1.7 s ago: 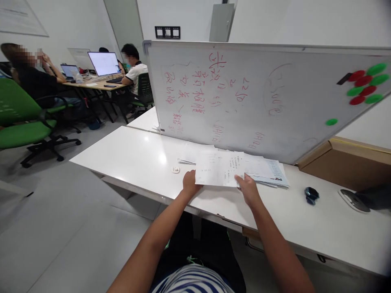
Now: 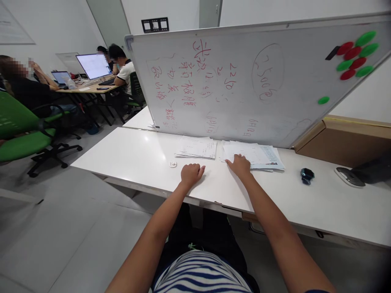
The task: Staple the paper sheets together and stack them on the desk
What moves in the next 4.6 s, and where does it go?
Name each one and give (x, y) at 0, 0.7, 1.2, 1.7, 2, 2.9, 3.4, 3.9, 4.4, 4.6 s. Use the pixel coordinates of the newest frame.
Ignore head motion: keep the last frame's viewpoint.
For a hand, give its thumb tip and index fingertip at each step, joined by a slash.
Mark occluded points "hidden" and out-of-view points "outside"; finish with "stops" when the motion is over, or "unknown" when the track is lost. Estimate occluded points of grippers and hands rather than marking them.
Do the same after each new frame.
printed paper set with blank back: (253, 155) (252, 154) (251, 154) (246, 155) (249, 155) (289, 129) (255, 162) (252, 162) (254, 162) (254, 160)
right hand: (227, 160)/(234, 159) (233, 159)/(234, 158) (241, 158)/(244, 153) (238, 161)/(244, 165) (237, 158)/(244, 164) (319, 132)/(321, 124) (252, 160)/(254, 161) (239, 176)/(241, 166) (255, 174)/(250, 168) (266, 169)/(262, 163)

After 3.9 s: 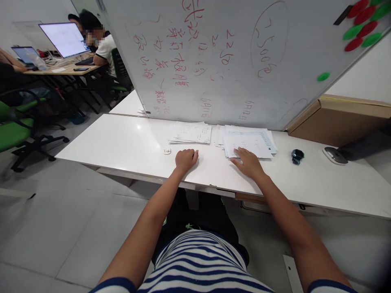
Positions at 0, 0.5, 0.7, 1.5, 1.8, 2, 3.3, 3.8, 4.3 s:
printed paper set with blank back: (247, 145) (248, 144) (248, 141) (224, 173) (214, 162) (218, 161) (243, 160) (218, 176) (218, 175)
left hand: (196, 151)/(192, 159) (196, 151)/(192, 159) (195, 151)/(192, 158) (207, 168)/(205, 165) (202, 164)/(201, 161) (203, 166)/(203, 162) (215, 178)/(210, 162) (206, 172)/(211, 169) (195, 165)/(198, 162)
right hand: (233, 159)/(235, 150) (249, 156)/(244, 151) (260, 151)/(256, 145) (243, 171)/(252, 154) (238, 173)/(241, 161) (236, 165)/(245, 153) (243, 182)/(244, 173) (232, 182)/(250, 167) (246, 178)/(244, 170)

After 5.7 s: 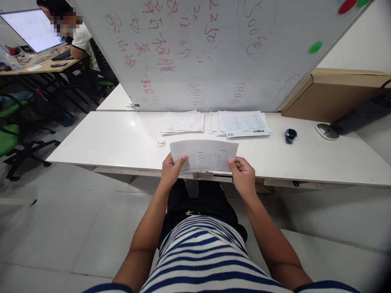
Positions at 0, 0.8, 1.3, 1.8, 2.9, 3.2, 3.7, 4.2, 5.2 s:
printed paper set with blank back: (204, 156) (221, 163) (224, 159) (218, 162) (214, 157) (213, 157) (213, 158) (213, 159) (222, 155)
left hand: (184, 156)/(180, 150) (201, 155)/(205, 156) (207, 156)/(208, 159) (185, 139)/(186, 136) (184, 141)/(187, 138) (184, 141)/(187, 139) (184, 142)/(187, 139) (185, 142)/(190, 141) (183, 141)/(186, 140)
right hand: (230, 161)/(228, 159) (236, 169)/(249, 154) (232, 161)/(233, 159) (231, 166)/(232, 165) (225, 161)/(226, 160) (224, 161)/(226, 160) (224, 161)/(226, 161) (225, 162)/(227, 161) (233, 160)/(233, 159)

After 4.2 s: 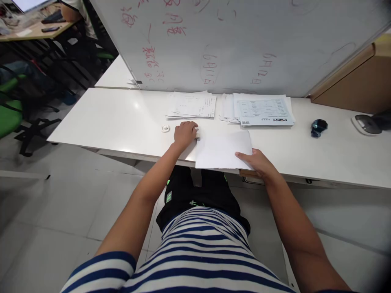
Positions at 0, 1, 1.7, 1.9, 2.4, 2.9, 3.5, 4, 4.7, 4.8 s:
printed paper set with blank back: (224, 149) (234, 145) (232, 145) (233, 146) (232, 145) (235, 147) (227, 115) (194, 102) stops
beige stapler: (192, 133) (191, 133) (191, 133) (191, 134) (191, 131) (190, 133) (185, 129) (192, 130) (190, 129) (190, 125)
left hand: (192, 128)/(197, 127) (190, 126)/(193, 125) (190, 127)/(194, 125) (190, 126)/(194, 125) (193, 119)/(181, 110) (191, 137)/(186, 133) (190, 134)/(187, 127) stops
right hand: (236, 152)/(238, 151) (247, 151)/(246, 149) (244, 152)/(244, 150) (244, 152)/(245, 150) (243, 152)/(244, 150) (247, 150)/(249, 146) (242, 126)/(244, 119) (208, 102)/(211, 99) (251, 128)/(256, 116) (255, 127)/(258, 115)

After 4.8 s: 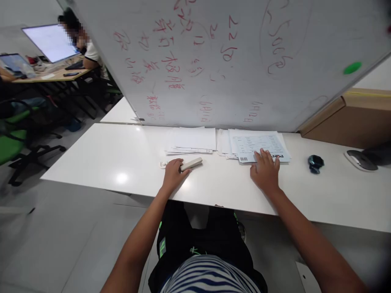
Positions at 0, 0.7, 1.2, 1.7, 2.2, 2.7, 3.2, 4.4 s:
beige stapler: (191, 164) (195, 159) (190, 172) (194, 170) (195, 190) stops
pale blue PONY table sheets: (260, 147) (262, 145) (251, 183) (244, 193) (241, 225) (232, 220) (235, 198) (221, 186)
PONY testing report cover sheets: hidden hidden (304, 181) (304, 181) (304, 181) (304, 181) (304, 181) (264, 153)
left hand: (190, 171)/(185, 166) (188, 169)/(185, 166) (189, 170)/(185, 165) (190, 171)/(183, 158) (206, 207)/(208, 201) (200, 202)/(199, 196) (205, 197)/(204, 191) (202, 191)/(202, 185)
right hand: (255, 166)/(256, 154) (257, 166)/(251, 162) (266, 182)/(258, 172) (267, 202)/(259, 180) (263, 202)/(267, 178) (260, 216)/(250, 209) (250, 205)/(244, 203) (246, 161)/(247, 162)

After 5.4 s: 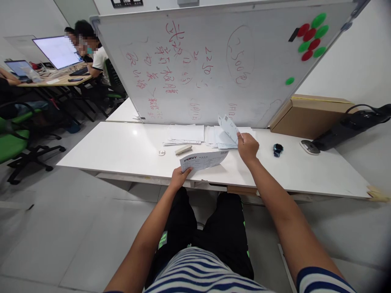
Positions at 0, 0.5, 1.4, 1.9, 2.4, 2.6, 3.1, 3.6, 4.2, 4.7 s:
pale blue PONY table sheets: (203, 162) (203, 162) (205, 156) (205, 157) (210, 166) (213, 169) (207, 166) (206, 167) (208, 160) (206, 164)
PONY testing report cover sheets: (230, 130) (232, 124) (229, 151) (227, 148) (218, 160) (214, 158) (209, 161) (208, 167) (209, 162) (207, 166)
left hand: (191, 169)/(191, 166) (192, 169)/(192, 166) (196, 168)/(198, 162) (196, 167)/(196, 159) (197, 172)/(197, 166) (199, 173)/(191, 158) (193, 166)/(189, 157) (194, 166)/(189, 154) (197, 165)/(198, 160) (198, 166)/(198, 164)
right hand: (239, 134)/(238, 140) (257, 133)/(251, 133) (239, 152)/(232, 149) (237, 160)/(234, 157) (242, 164)/(232, 159) (227, 167)/(227, 163) (221, 167)/(220, 162) (221, 169)/(222, 159) (219, 169)/(218, 167) (217, 172)/(215, 169)

